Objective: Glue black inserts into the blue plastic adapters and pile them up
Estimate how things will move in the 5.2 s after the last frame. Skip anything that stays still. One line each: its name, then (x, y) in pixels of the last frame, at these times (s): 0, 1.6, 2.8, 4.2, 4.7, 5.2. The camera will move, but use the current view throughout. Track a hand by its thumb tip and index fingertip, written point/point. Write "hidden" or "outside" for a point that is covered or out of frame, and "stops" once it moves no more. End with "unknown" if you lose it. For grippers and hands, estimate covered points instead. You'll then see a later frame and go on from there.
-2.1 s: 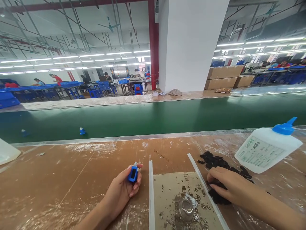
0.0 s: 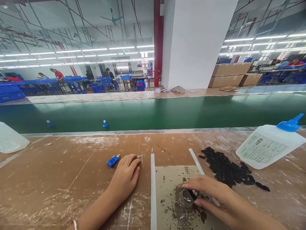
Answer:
blue plastic adapter: (105, 124) (123, 120) (189, 225) (183, 217) (170, 199) (138, 157)
small black insert: (192, 194) (198, 178) (196, 218) (185, 216) (170, 202) (157, 184)
left hand: (136, 166)/(140, 162) (127, 120)/(126, 120) outside/(196, 216) outside/(192, 202) (175, 202)/(181, 192) (144, 154)/(144, 152)
right hand: (196, 197)/(182, 187) (201, 182)/(193, 170) (202, 228)/(189, 201) outside/(184, 224) (217, 174)/(215, 170) (211, 154)/(210, 153)

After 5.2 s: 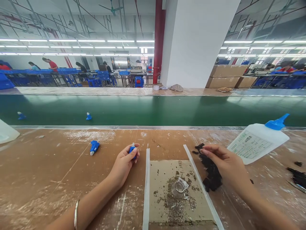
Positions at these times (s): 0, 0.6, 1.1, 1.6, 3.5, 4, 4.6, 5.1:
blue plastic adapter: (133, 151) (140, 160) (144, 162) (148, 165) (94, 155) stops
blue plastic adapter: (89, 116) (89, 116) (89, 116) (89, 116) (122, 113) (124, 113) (150, 127) hidden
small black insert: (151, 176) (141, 161) (144, 163) (147, 166) hidden hidden hidden hidden
small black insert: hidden hidden hidden hidden hidden hidden (185, 176) (196, 180)
left hand: (139, 147)/(139, 146) (141, 150)/(149, 152) (144, 155)/(153, 154) (149, 158)/(156, 154) (123, 113)/(118, 111) (126, 114)/(124, 113) (151, 133)/(147, 130) (183, 214)/(176, 190)
right hand: (204, 149)/(202, 148) (197, 154)/(191, 154) (202, 160)/(188, 159) (197, 160)/(190, 160) unknown

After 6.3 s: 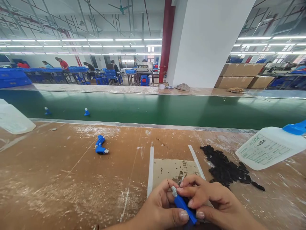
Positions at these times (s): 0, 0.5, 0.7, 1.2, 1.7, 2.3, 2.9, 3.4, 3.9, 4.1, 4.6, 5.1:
blue plastic adapter: (183, 206) (175, 188) (161, 172) (148, 160) (153, 167) (148, 159) hidden hidden (103, 148) stops
blue plastic adapter: (87, 112) (87, 112) (87, 112) (87, 112) (87, 112) (87, 112) (87, 112) (87, 112) (87, 112) (87, 112) (87, 112) (131, 109)
small black insert: (188, 203) (179, 186) hidden hidden hidden hidden hidden hidden hidden hidden hidden hidden
small black insert: hidden hidden hidden hidden hidden hidden (216, 159) (190, 181) (189, 186) (189, 186) (196, 168) (200, 161)
left hand: (185, 218)/(180, 194) (180, 191)/(178, 177) (169, 167)/(168, 165) (158, 156)/(156, 155) (161, 165)/(163, 163) (157, 157)/(155, 159) (134, 148)/(139, 140) (121, 146)/(125, 143) (135, 146)/(137, 143) (135, 146)/(137, 143) (132, 122)/(128, 118) (131, 112)/(128, 110)
right hand: (197, 214)/(194, 210) (196, 221)/(181, 188) (208, 170)/(198, 162) (210, 158)/(204, 159) (212, 157)/(205, 157) (209, 157)/(211, 163) (209, 157)/(204, 154) (195, 185)/(183, 176) (194, 190)/(179, 179) (193, 189)/(180, 179) (203, 164)/(193, 155) (205, 155)/(193, 151)

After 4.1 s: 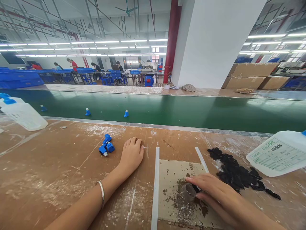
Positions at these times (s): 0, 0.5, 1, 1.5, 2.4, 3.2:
blue plastic adapter: (126, 114) (126, 114) (136, 111) (154, 121) (193, 207) (186, 205)
small black insert: (197, 188) (205, 171) (209, 163) (213, 163) (198, 210) hidden
left hand: (141, 146)/(143, 143) (138, 121)/(133, 118) (137, 112)/(134, 110) (149, 120)/(150, 123) (185, 209)/(193, 206) (180, 204)/(188, 204)
right hand: (201, 192)/(187, 180) (213, 166)/(201, 157) (214, 158)/(201, 153) (222, 160)/(207, 151) (202, 218)/(201, 188) unknown

